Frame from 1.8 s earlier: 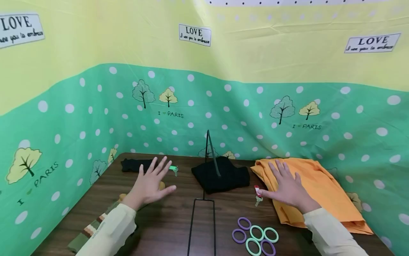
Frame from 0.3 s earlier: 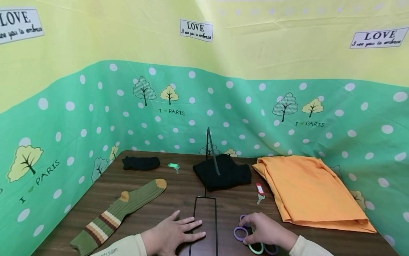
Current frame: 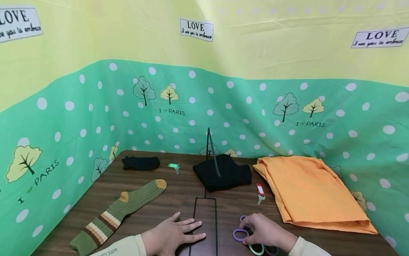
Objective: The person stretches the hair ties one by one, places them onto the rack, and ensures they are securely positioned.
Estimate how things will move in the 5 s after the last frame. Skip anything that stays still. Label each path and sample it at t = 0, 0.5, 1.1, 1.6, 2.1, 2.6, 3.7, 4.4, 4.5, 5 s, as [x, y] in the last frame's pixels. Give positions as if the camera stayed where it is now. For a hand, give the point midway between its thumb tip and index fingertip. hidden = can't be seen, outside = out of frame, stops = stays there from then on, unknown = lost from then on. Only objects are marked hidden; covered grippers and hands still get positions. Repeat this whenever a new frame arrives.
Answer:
purple hair tie: [240, 235] [240, 233] [233, 229] [233, 202] [218, 169] [211, 152] [211, 147] stops
right hand: [248, 240] [246, 239] [240, 234] [243, 205] [226, 171] [220, 153] [239, 178] [245, 196] [247, 199] [251, 210]

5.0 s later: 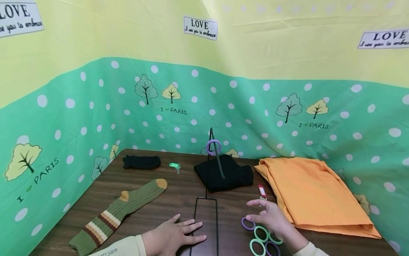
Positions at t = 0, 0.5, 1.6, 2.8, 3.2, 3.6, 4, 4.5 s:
purple hair tie: [249, 223] [248, 223] [243, 218] [235, 222] [236, 212] [227, 183] [220, 162] [214, 150]
right hand: [253, 212] [254, 223] [249, 222] [245, 224] [245, 214] [235, 188] [228, 166] [227, 156]

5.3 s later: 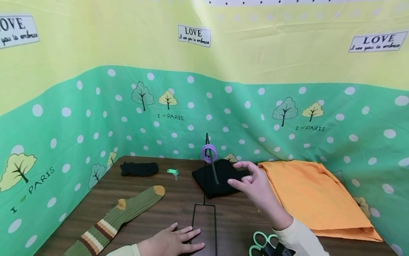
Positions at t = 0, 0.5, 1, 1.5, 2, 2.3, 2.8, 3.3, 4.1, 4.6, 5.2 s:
mint green hair tie: [275, 241] [275, 241] [275, 241] [275, 241] [275, 241] [275, 241] [275, 241] [272, 238] [264, 232] [249, 233] [237, 223]
right hand: [238, 173] [248, 181] [260, 191] [274, 210] [286, 233] [288, 243] [285, 246] [283, 242] [273, 235] [260, 235] [249, 224]

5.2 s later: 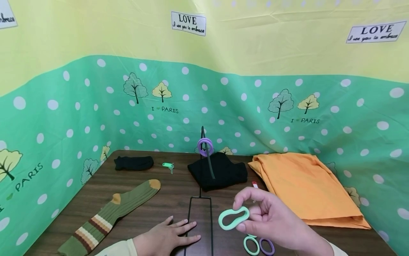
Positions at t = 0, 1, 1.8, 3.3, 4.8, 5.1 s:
mint green hair tie: [233, 218] [211, 164] [205, 150] stops
right hand: [245, 219] [219, 167] [221, 157] [242, 199] [259, 233] [258, 232]

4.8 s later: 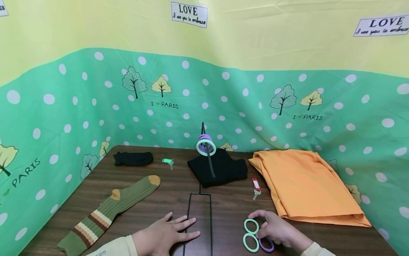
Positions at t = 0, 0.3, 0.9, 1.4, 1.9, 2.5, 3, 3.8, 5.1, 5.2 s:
mint green hair tie: [251, 226] [251, 225] [241, 218] [230, 219] [228, 211] [210, 168] [207, 149] stops
right hand: [259, 231] [258, 229] [248, 222] [236, 222] [237, 213] [218, 171] [218, 155] [231, 183] [250, 232] [251, 236]

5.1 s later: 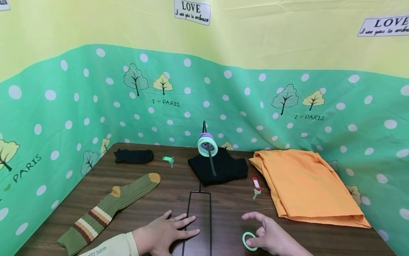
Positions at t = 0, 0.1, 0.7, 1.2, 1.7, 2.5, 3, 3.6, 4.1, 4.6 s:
mint green hair tie: [250, 241] [250, 241] [250, 242] [247, 237] [237, 232] [229, 215] [217, 190] [210, 156] [208, 152] [208, 152]
right hand: [251, 232] [252, 235] [258, 246] [254, 242] [243, 237] [237, 220] [229, 195] [219, 159] [221, 158] [229, 169]

